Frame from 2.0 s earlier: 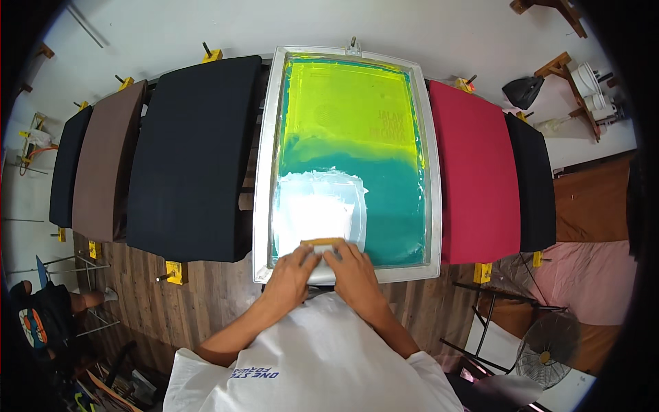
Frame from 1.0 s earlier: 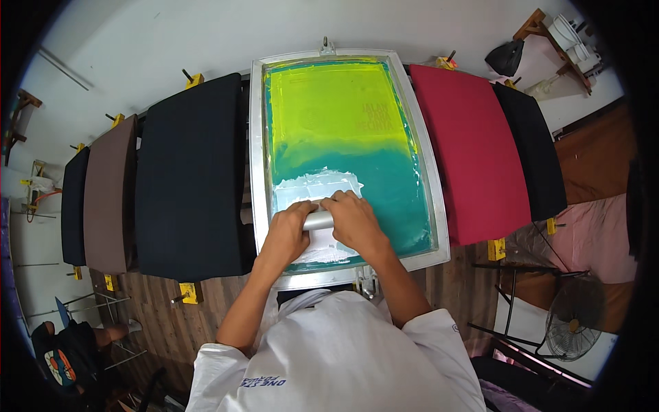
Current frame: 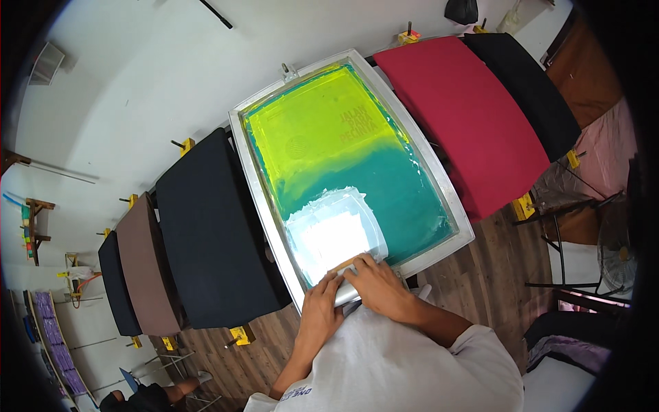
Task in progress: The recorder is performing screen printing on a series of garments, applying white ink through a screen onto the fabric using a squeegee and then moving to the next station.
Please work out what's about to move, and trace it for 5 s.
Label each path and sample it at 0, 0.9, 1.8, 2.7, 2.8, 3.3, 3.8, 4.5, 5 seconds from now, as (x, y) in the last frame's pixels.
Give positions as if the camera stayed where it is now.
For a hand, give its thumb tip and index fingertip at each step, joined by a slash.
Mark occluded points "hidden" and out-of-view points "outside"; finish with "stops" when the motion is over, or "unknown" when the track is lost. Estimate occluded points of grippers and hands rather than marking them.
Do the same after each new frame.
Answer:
metal-handled squeegee: (347, 278) (326, 238) (321, 248) (359, 268) (364, 274) (343, 247) (332, 222) (351, 261) (337, 238)
left hand: (334, 304)/(339, 272) (317, 264)/(322, 234) (311, 266)/(314, 242) (347, 289)/(350, 263) (348, 291)/(350, 265) (331, 266)/(333, 246) (322, 237)/(323, 223) (336, 281)/(342, 256) (324, 256)/(330, 233)
right hand: (361, 284)/(350, 272) (346, 243)/(332, 231) (343, 249)/(328, 237) (382, 271)/(361, 256) (382, 272)/(362, 258) (365, 249)/(344, 236) (349, 221)/(333, 213) (369, 269)/(353, 250) (360, 240)/(342, 228)

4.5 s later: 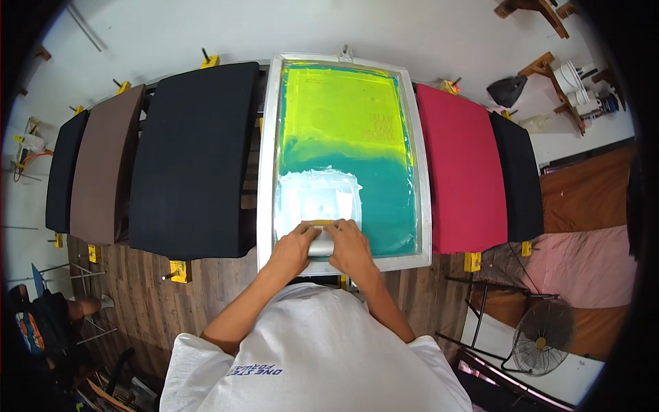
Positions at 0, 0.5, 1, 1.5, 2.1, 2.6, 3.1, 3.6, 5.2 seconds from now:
metal-handled squeegee: (322, 238) (319, 212) (323, 224) (321, 254) (322, 260) (323, 239) (325, 210) (326, 217) (324, 234)
left hand: (301, 251)/(316, 230) (301, 223)/(316, 205) (305, 234)/(318, 218) (301, 261)/(315, 241) (301, 267)/(316, 244) (301, 253)/(317, 232) (306, 220)/(320, 205) (303, 230)/(318, 212) (305, 245)/(318, 230)
right hand: (335, 252)/(327, 229) (338, 223)/(327, 206) (341, 233)/(329, 215) (338, 256)/(326, 239) (337, 263)/(328, 245) (337, 252)/(328, 230) (343, 223)/(332, 205) (343, 228)/(331, 210) (341, 241)/(330, 229)

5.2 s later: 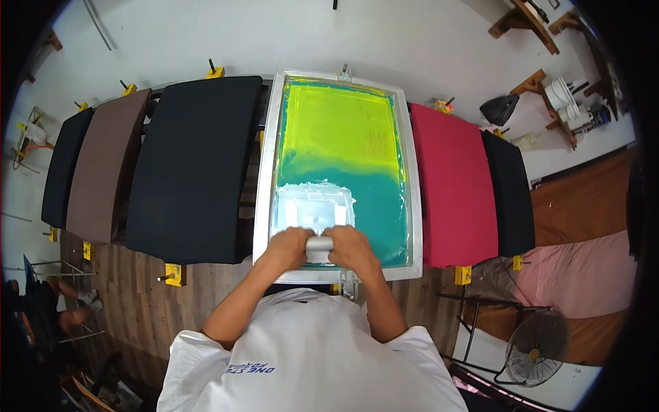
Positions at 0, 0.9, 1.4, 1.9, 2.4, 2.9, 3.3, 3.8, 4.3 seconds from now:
metal-handled squeegee: (319, 244) (325, 220) (322, 243) (321, 237) (315, 243) (323, 244) (315, 222) (320, 231) (318, 241)
left hand: (300, 254)/(314, 240) (306, 222)/(317, 211) (309, 243)/(316, 235) (304, 241)/(322, 227) (299, 244)/(314, 232) (307, 249)/(320, 234) (294, 230)/(312, 215) (299, 239)/(315, 222) (299, 248)/(312, 233)
right hand: (336, 251)/(325, 240) (336, 226)/(328, 209) (333, 253)/(327, 233) (335, 250)/(333, 230) (334, 253)/(322, 233) (340, 257)/(327, 236) (332, 232)/(323, 217) (336, 237)/(327, 224) (332, 250)/(326, 233)

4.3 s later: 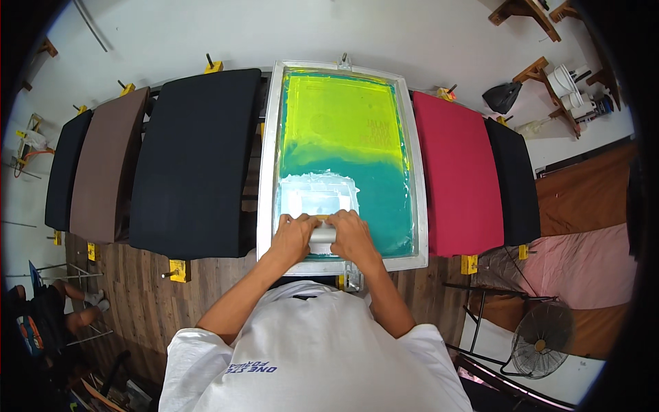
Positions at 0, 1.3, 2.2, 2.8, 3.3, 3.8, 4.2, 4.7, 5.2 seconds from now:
metal-handled squeegee: (322, 232) (311, 188) (305, 243) (331, 224) (308, 226) (327, 228) (334, 198) (333, 242) (335, 233)
left hand: (303, 239)/(316, 224) (292, 193)/(306, 185) (286, 257)/(297, 237) (312, 236)/(328, 222) (287, 241)/(305, 216) (305, 235)/(322, 215) (313, 203)/(333, 190) (313, 240)/(331, 233) (317, 229)/(329, 225)
right hand: (337, 241)/(330, 224) (328, 201)/(323, 190) (326, 246)/(311, 234) (350, 234)/(338, 223) (324, 238)/(312, 220) (340, 237)/(329, 220) (351, 208)/(341, 195) (346, 255)/(341, 238) (341, 248)/(342, 239)

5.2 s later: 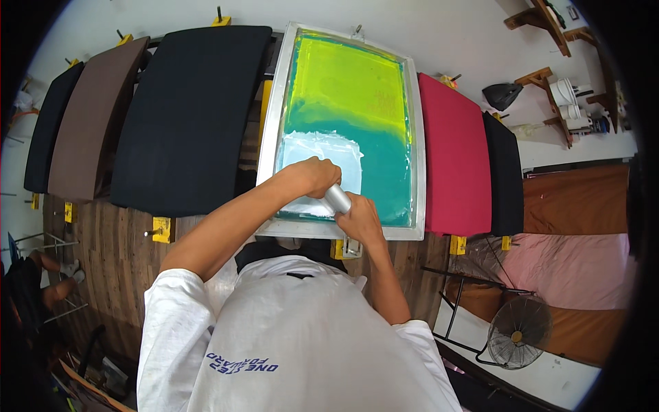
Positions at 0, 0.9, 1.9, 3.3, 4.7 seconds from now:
metal-handled squeegee: (336, 197) (337, 162) (350, 183) (324, 206) (340, 183)
left hand: (317, 191)/(330, 188) (313, 168)/(324, 156) (332, 209)/(350, 174) (309, 215)/(322, 196) (309, 193)/(331, 177)
right hand: (341, 213)/(342, 204) (351, 177)/(340, 163) (357, 188)/(343, 190) (341, 219)/(341, 204) (365, 196)/(369, 164)

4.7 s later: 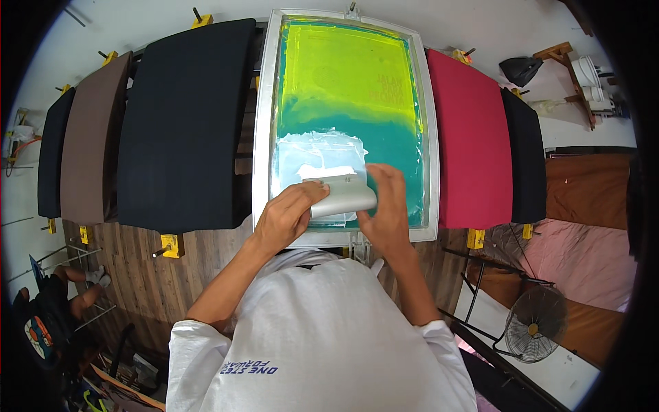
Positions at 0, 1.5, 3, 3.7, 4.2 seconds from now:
metal-handled squeegee: (338, 195) (316, 156) (323, 198) (338, 193) (324, 197)
left hand: (306, 206)/(326, 190) (291, 163)/(308, 125) (291, 219)/(313, 192) (315, 220)/(329, 191) (318, 217)/(323, 191)
right hand: (368, 204)/(370, 171) (331, 169)/(323, 154) (321, 208)/(325, 192) (342, 203)/(342, 189) (337, 201)/(334, 192)

